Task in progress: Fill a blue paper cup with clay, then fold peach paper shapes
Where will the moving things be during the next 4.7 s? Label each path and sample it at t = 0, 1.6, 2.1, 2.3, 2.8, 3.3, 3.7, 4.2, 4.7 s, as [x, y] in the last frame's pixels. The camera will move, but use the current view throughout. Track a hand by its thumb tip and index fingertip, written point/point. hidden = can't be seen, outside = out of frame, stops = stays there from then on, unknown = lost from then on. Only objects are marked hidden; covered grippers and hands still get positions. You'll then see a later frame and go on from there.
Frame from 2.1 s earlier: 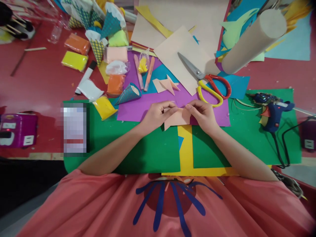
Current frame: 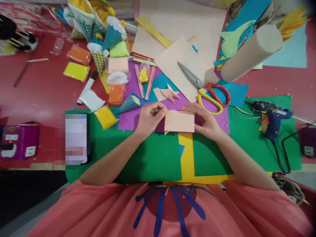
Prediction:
scissors with red and yellow handles: [203, 88] [203, 88] [204, 87] [209, 83] [242, 122] [224, 133] stops
peach paper piece with pointed corner: [179, 122] [180, 117] [180, 117] [179, 115] [176, 118] [180, 129] stops
left hand: [165, 109]/[164, 114] [181, 120]/[182, 113] [179, 119]/[182, 112] [178, 118]/[180, 110] [174, 120]/[177, 105] [177, 126]/[184, 112] [179, 129]/[186, 115] stops
right hand: [185, 124]/[179, 111] [198, 103]/[199, 91] [204, 96]/[203, 82] [208, 90]/[207, 80] [232, 136]/[234, 119] [223, 146]/[221, 127] [221, 146]/[218, 127] stops

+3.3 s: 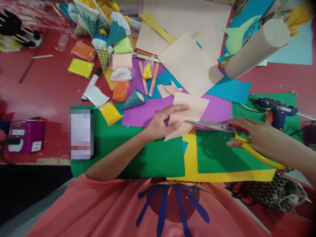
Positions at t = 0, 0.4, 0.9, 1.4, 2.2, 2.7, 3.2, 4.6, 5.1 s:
scissors with red and yellow handles: [229, 130] [228, 129] [227, 129] [227, 128] [229, 130] [229, 130] [224, 131] [223, 130] [220, 131]
peach paper piece with pointed corner: [185, 125] [184, 127] [185, 127] [185, 127] [186, 126] [186, 128] [186, 130] stops
left hand: [182, 122]/[188, 108] [183, 124]/[191, 111] [183, 124]/[191, 110] [183, 125]/[191, 110] [184, 125]/[192, 109] [185, 126]/[193, 110] [186, 128]/[194, 112] stops
right hand: [227, 143]/[225, 124] [225, 142]/[222, 124] [224, 142]/[221, 124] [224, 141]/[220, 123] [227, 142]/[223, 125] [227, 144]/[223, 125] [222, 144]/[219, 126] [220, 144]/[217, 127] [218, 144]/[214, 127]

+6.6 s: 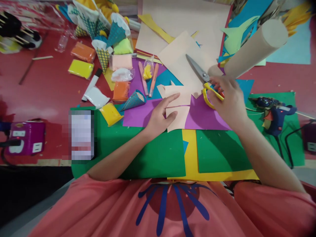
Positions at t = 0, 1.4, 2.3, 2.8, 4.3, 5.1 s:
peach paper piece with pointed corner: [180, 118] [188, 106] [179, 111] [181, 116] [178, 115] [178, 111]
rectangular peach paper piece: [180, 95] [188, 108] stops
left hand: [179, 111]/[180, 95] [182, 119]/[182, 97] [179, 109]/[181, 102] [183, 118]/[184, 112] [183, 113]/[180, 108] [188, 115]/[181, 117]
right hand: [206, 92]/[205, 81] [199, 114]/[197, 101] [182, 126]/[178, 128] [185, 120]/[187, 123] [185, 120]/[187, 118] [187, 113]/[186, 121]

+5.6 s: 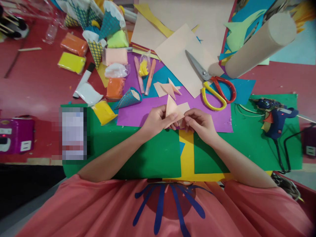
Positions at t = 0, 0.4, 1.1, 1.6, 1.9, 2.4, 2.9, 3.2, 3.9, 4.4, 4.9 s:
peach paper piece with pointed corner: [173, 109] [173, 110] [174, 110] [174, 110] [174, 110] [174, 110] [178, 111] [178, 110] [178, 112] [176, 113] [179, 111]
left hand: [184, 113]/[176, 116] [185, 114]/[176, 116] [185, 115]/[176, 116] [185, 115]/[176, 116] [185, 115]/[177, 116] [186, 116]/[177, 117] [181, 113]/[171, 116] [176, 110]/[169, 114] [174, 107]/[168, 112] [177, 107]/[168, 113] [175, 110]/[173, 109]

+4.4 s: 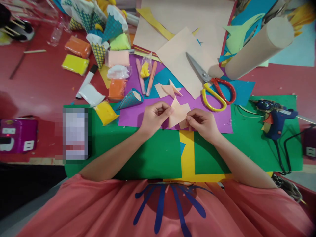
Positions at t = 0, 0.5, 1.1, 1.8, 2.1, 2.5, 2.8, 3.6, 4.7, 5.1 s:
peach paper piece with pointed corner: [177, 113] [180, 112] [179, 113] [179, 113] [179, 111] [179, 117] [181, 131] [184, 114] [188, 109] [190, 108]
left hand: [178, 108]/[169, 113] [176, 110]/[174, 110] [175, 111]/[176, 102] [176, 114]/[175, 96] [177, 113]/[173, 91] [181, 114]/[171, 121] [184, 124]/[174, 130] [185, 115]/[172, 120] [184, 112]/[175, 118] [183, 111]/[176, 119]
right hand: [185, 118]/[187, 121] [186, 114]/[190, 119] [186, 114]/[189, 118] [185, 115]/[189, 119] [186, 114]/[189, 118] [187, 116]/[189, 122] [182, 119]/[185, 125] [186, 112]/[191, 118] [190, 106]/[195, 113] [193, 104]/[196, 111]

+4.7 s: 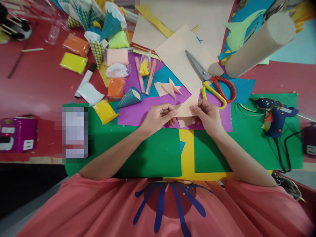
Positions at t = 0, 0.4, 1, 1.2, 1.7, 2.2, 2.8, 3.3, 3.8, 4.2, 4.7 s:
peach paper piece with pointed corner: [188, 107] [190, 106] [189, 107] [184, 113] [181, 112] [180, 111] [186, 116] [184, 114] [182, 119] [180, 123] [180, 126]
left hand: [183, 111]/[174, 116] [183, 109]/[176, 118] [182, 114]/[175, 122] [181, 115]/[173, 121] [180, 109]/[170, 116] [180, 108]/[170, 115] [184, 115]/[177, 119] [181, 117]/[181, 112] [177, 112]/[178, 110] [177, 112]/[177, 112] [182, 118]/[177, 120]
right hand: [190, 104]/[195, 112] [192, 103]/[196, 109] [193, 103]/[197, 110] [188, 111]/[191, 116] [190, 109]/[189, 117] [190, 108]/[189, 118] [182, 117]/[186, 118] [180, 116]/[190, 118] [188, 113]/[185, 111] [188, 117]/[179, 119] [183, 116]/[181, 119]

